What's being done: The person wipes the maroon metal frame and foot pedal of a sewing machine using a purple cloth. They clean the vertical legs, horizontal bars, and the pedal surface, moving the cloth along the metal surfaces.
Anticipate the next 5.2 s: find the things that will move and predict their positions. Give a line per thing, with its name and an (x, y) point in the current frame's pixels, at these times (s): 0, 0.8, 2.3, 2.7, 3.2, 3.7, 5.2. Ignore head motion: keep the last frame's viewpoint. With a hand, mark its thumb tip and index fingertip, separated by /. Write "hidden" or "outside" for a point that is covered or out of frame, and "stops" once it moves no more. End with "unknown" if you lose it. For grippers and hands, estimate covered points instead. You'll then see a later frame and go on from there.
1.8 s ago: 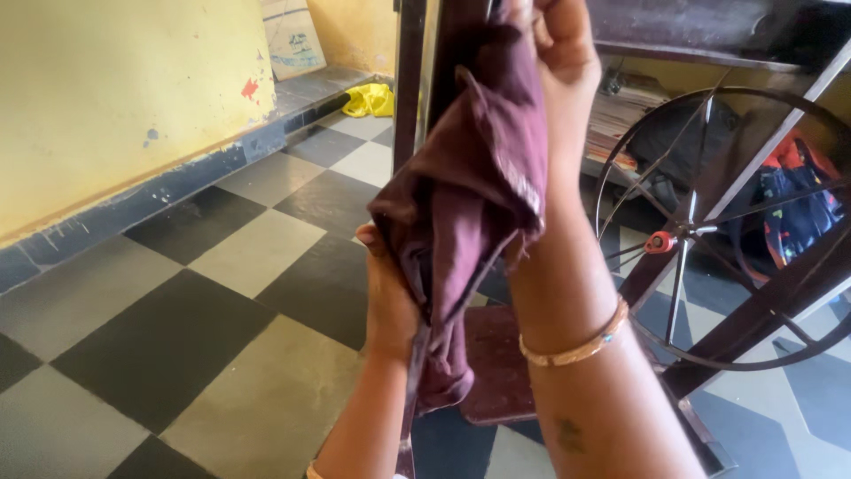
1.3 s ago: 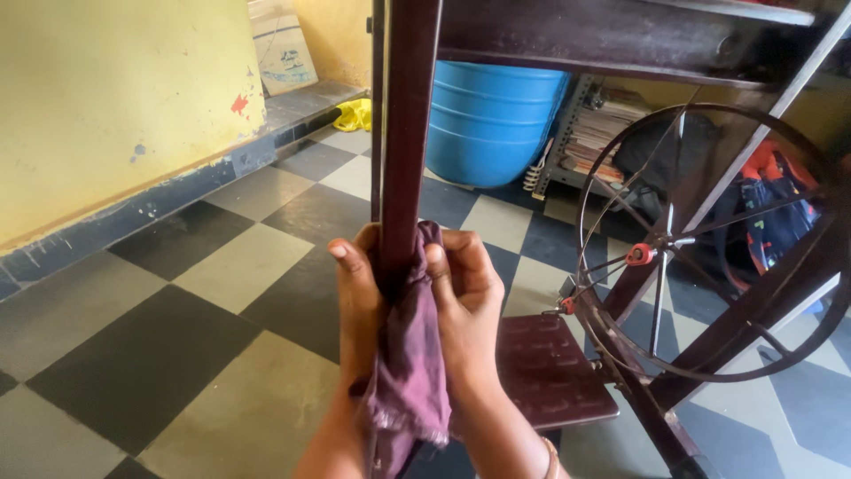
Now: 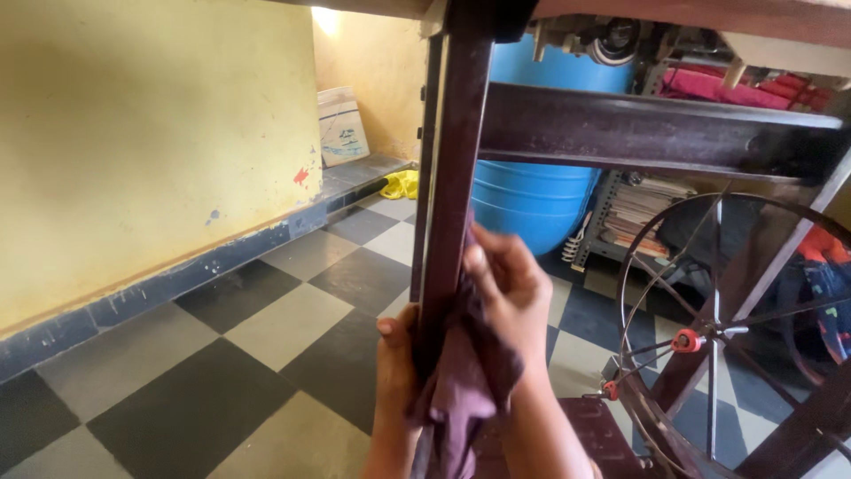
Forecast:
purple cloth: (463, 370) (446, 418) (439, 391) (440, 405) (433, 426) (423, 372) (490, 346)
left hand: (381, 332)/(447, 319) (377, 321)/(442, 313) (385, 319)/(433, 327) (382, 318)/(434, 321) (382, 316)/(435, 323) (360, 339)/(438, 308) (380, 326)/(461, 315)
right hand: (469, 248)/(468, 232) (455, 328)/(458, 308) (460, 313)/(458, 293) (455, 336)/(454, 319) (448, 361)/(449, 349) (441, 289)/(423, 264) (500, 233)/(460, 211)

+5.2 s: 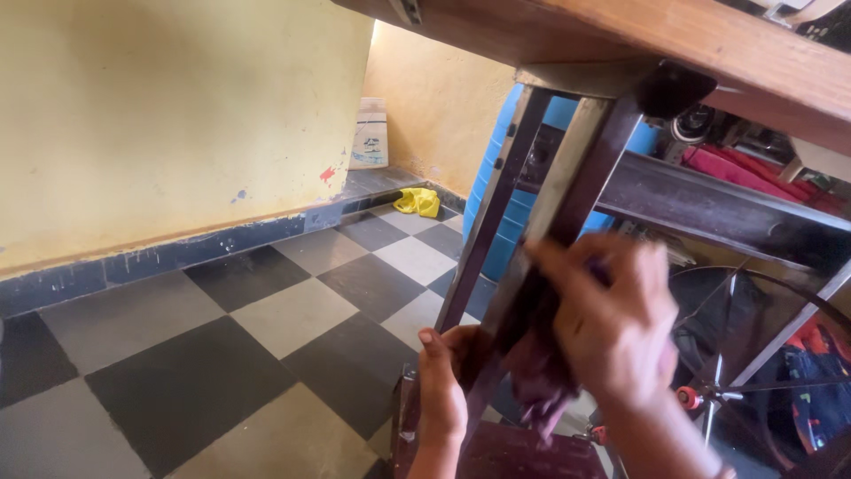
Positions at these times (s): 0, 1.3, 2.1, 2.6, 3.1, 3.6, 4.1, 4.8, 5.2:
purple cloth: (545, 362) (516, 460) (485, 470) outside (443, 465) (444, 458) outside outside (445, 387)
left hand: (421, 331)/(490, 335) (475, 454)/(477, 430) (361, 452)/(371, 466) (384, 475)/(421, 450) (419, 473)/(416, 393) (370, 449)/(366, 378) (426, 445)/(402, 438) outside/(451, 456) (427, 399)/(455, 362)
right hand: (565, 266)/(539, 242) (536, 400)/(522, 388) (518, 381)/(507, 364) (598, 437)/(581, 425) outside/(449, 435) (496, 422)/(483, 419) (476, 418)/(461, 401) (475, 424)/(461, 434) (585, 292)/(593, 248)

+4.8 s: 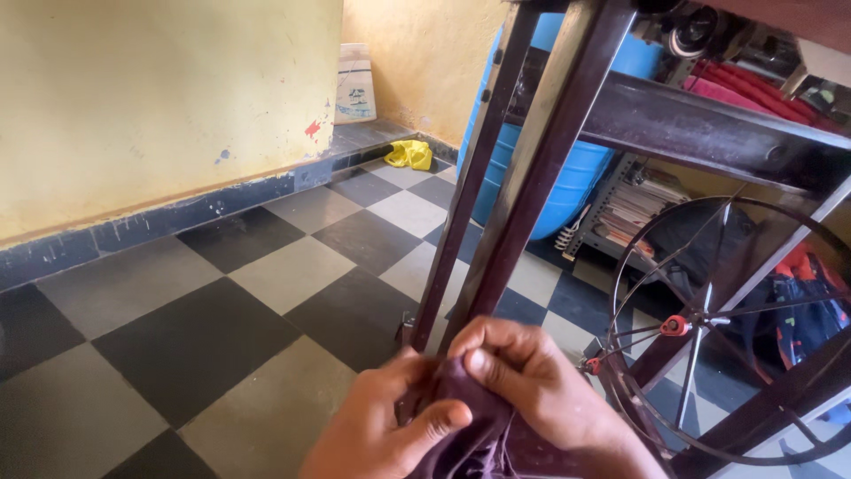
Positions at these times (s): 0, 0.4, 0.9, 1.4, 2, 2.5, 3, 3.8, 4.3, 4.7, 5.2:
purple cloth: (468, 423) (437, 321) (458, 234) (433, 239) (458, 228) (424, 261) (416, 309) (411, 367) (405, 387) (402, 396) (394, 417)
left hand: (451, 409)/(448, 387) (420, 331)/(447, 299) (517, 242)/(530, 162) (564, 58)/(572, 25) (542, 219)/(536, 144) (533, 79)/(549, 56) (514, 185)/(503, 131) (459, 366)/(449, 308) (445, 398)/(434, 358) (438, 410)/(421, 380) (417, 452)/(411, 426)
right hand: (469, 355)/(456, 366) (574, 219)/(584, 177) (536, 232)/(519, 195) (540, 229)/(514, 192) (525, 244)/(516, 200) (539, 229)/(512, 193) (574, 237)/(531, 184) (527, 296)/(442, 292) (501, 335)/(438, 317) (473, 366)/(415, 362) (462, 378)/(401, 383)

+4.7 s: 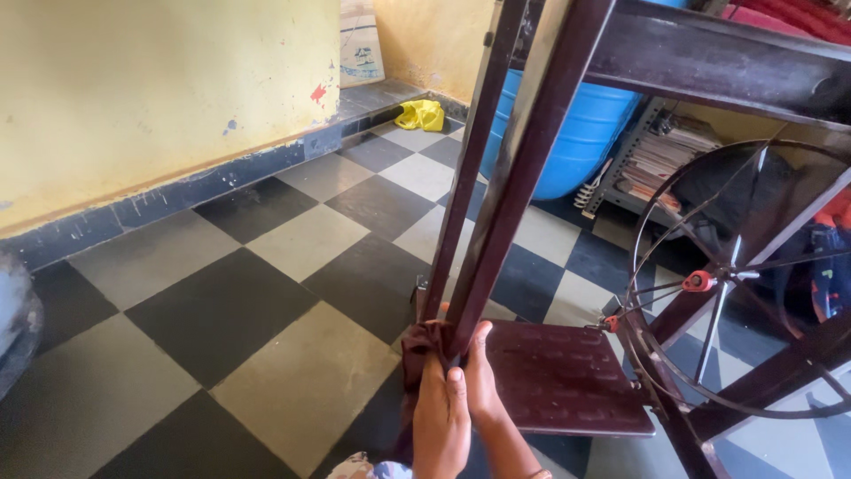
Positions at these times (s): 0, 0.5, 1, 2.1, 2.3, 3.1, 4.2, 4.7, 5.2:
purple cloth: (419, 357) (413, 376) (406, 396) (470, 285) (446, 349) (463, 328) (505, 272) (514, 243) (561, 115)
left hand: (455, 370)/(437, 341) (437, 408)/(430, 384) (433, 436)/(424, 438) (375, 355)/(423, 333) (374, 357)/(409, 333) (392, 363)/(432, 340) (450, 166)/(500, 161) (543, 32)/(552, 46) (532, 45)/(529, 22)
right hand: (489, 326)/(431, 324) (479, 339)/(418, 344) (468, 379)/(448, 368) (508, 252)/(495, 217) (468, 328)/(458, 308) (510, 289)/(525, 259) (548, 200)/(580, 142) (560, 164)/(571, 108) (625, 35)/outside

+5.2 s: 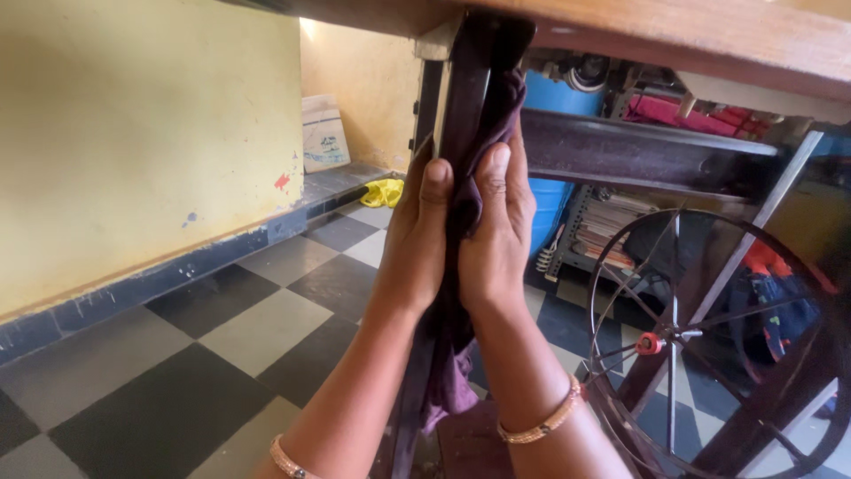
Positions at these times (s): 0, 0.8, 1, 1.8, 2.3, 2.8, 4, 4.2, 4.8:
purple cloth: (468, 213) (462, 231) (439, 327) (436, 309) (430, 364) (437, 346) (434, 342) (419, 425) (417, 371)
left hand: (433, 159)/(439, 135) (429, 176)/(432, 130) (430, 177)/(451, 148) (416, 245)/(416, 194) (421, 254)/(423, 204) (396, 365)/(395, 317) (400, 408)/(386, 376) (401, 420)/(387, 381) (385, 448)/(391, 380)
right hand: (503, 152)/(509, 101) (499, 189)/(490, 137) (470, 256)/(450, 215) (448, 259)/(478, 195) (456, 313)/(460, 251) (442, 337)/(461, 293) (462, 308)/(447, 274) (444, 397)/(427, 364) (438, 352)/(453, 303)

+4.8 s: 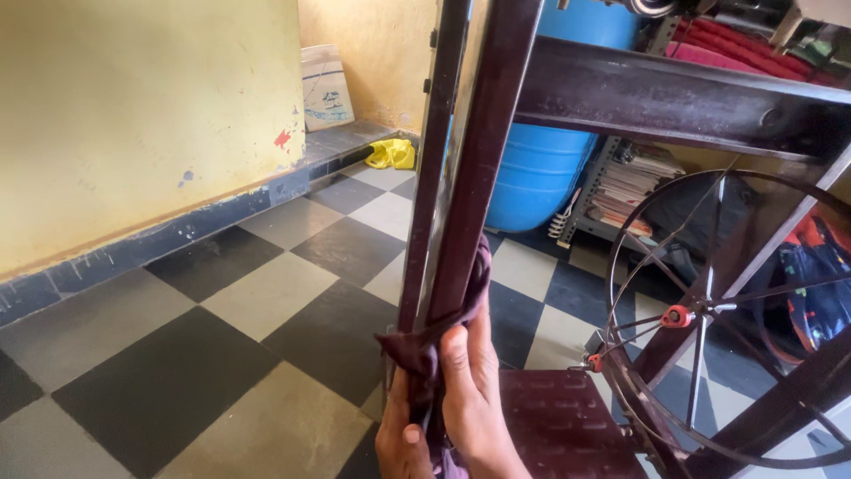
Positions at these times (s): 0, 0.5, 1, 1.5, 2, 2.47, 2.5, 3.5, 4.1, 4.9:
purple cloth: (432, 346) (438, 411) (436, 382) (419, 420) (464, 411) (433, 413) (433, 420) (403, 417) (478, 442) (412, 354)
left hand: (397, 426)/(401, 351) (394, 424)/(399, 353) (381, 427)/(398, 359) (403, 413)/(393, 371) (405, 405)/(397, 360) (419, 399)/(420, 351) (418, 402)/(420, 353) (400, 420)/(404, 377) (392, 453)/(386, 422) (404, 438)/(402, 424)
right hand: (455, 326)/(471, 272) (455, 419)/(442, 359) (424, 408)/(447, 356) (402, 462)/(418, 414) (484, 388)/(473, 340) (464, 384)/(422, 349) (463, 391)/(421, 357) (412, 456)/(405, 426) (495, 449)/(496, 438) (426, 357)/(396, 333)

